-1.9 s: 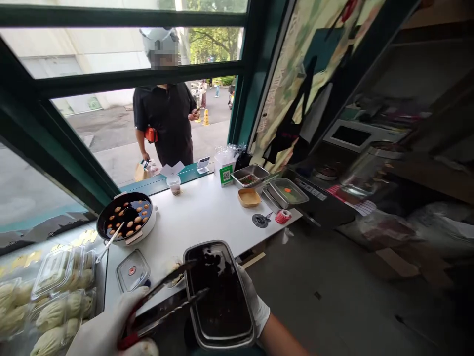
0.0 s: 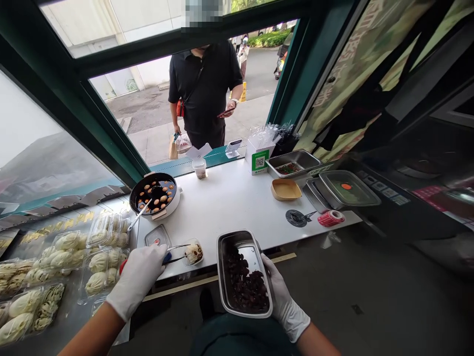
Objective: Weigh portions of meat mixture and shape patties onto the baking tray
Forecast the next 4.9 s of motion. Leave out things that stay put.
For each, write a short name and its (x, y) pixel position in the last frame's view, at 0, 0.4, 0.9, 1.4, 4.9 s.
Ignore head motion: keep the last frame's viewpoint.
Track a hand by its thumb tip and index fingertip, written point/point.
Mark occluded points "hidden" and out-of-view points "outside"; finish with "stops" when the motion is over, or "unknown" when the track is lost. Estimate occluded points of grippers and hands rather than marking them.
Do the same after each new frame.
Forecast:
red-handled metal tongs: (164, 257) (193, 277) (190, 281) (169, 259) (365, 175)
steel container of dark pieces: (244, 274) (227, 283) (224, 284) (237, 274) (265, 227)
left hand: (159, 262)/(163, 253) (187, 280)/(192, 277) (180, 279)/(187, 283) (164, 267)/(167, 260) (359, 190)/(354, 184)
right hand: (255, 254)/(243, 254) (245, 260)/(233, 263) (243, 261)/(234, 263) (252, 253)/(240, 256) unknown

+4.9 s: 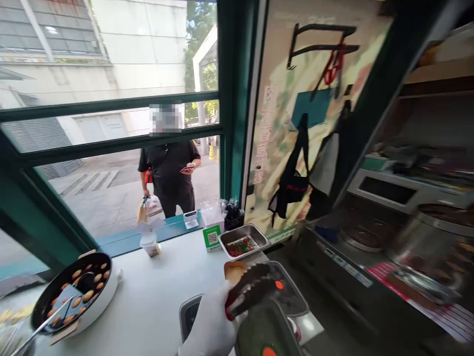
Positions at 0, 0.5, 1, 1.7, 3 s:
red-handled metal tongs: (248, 290) (202, 351) (175, 301) outside outside
clear orange-valve lid of the cucumber container: hidden outside (199, 334) (198, 319) (198, 319)
left hand: (241, 314)/(239, 302) outside (183, 319)/(174, 322) outside outside

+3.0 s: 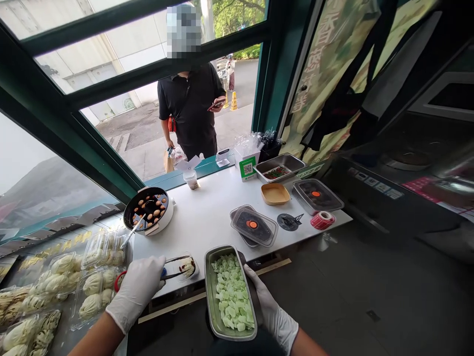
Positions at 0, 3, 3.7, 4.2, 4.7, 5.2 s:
red-handled metal tongs: (163, 270) (232, 199) (285, 168) (284, 168) (281, 165) (280, 168)
steel container of diced cucumber: (230, 293) (242, 225) stops
steel container of brown dates: (318, 197) (318, 197) (333, 202) (346, 201) stops
clear orange-valve lid of the dates container: (316, 194) (316, 194) (330, 199) (343, 198) stops
left hand: (158, 279)/(158, 272) (237, 202)/(233, 205) (285, 169)/(277, 167) (282, 170)/(275, 168) (281, 168)/(275, 166) (280, 173)/(273, 170)

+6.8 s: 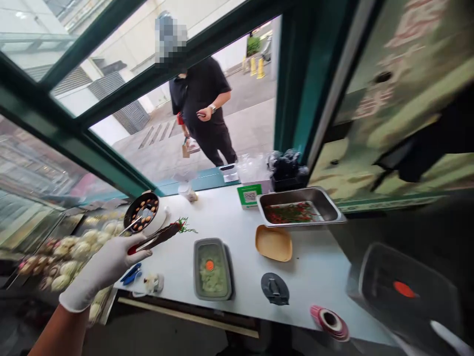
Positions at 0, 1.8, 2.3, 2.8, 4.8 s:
red-handled metal tongs: (157, 237) (234, 303) (194, 290) (164, 281) (171, 296)
steel container of brown dates: hidden outside outside outside (188, 355)
clear orange-valve lid of the dates container: hidden outside (202, 348) (169, 327) (190, 344)
pinch of herb and chili garnish: (185, 226) (151, 291) stops
left hand: (152, 251)/(149, 248) (219, 309)/(221, 316) unknown

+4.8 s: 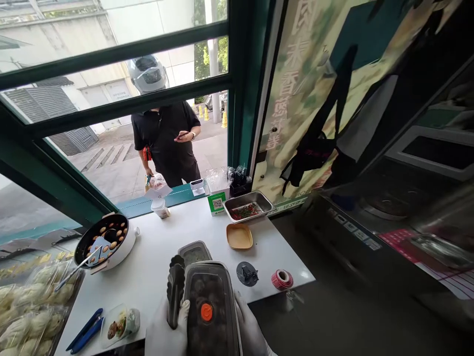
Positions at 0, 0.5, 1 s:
red-handled metal tongs: (176, 291) (181, 303) (170, 253)
steel container of brown dates: (211, 314) (215, 314) (198, 273)
clear orange-valve lid of the dates container: (207, 312) (212, 315) (197, 266)
left hand: (185, 301)/(182, 303) (189, 307)/(182, 305) (183, 257)/(176, 248)
right hand: (232, 283)/(201, 285) (248, 331)/(225, 276) (208, 257)/(203, 253)

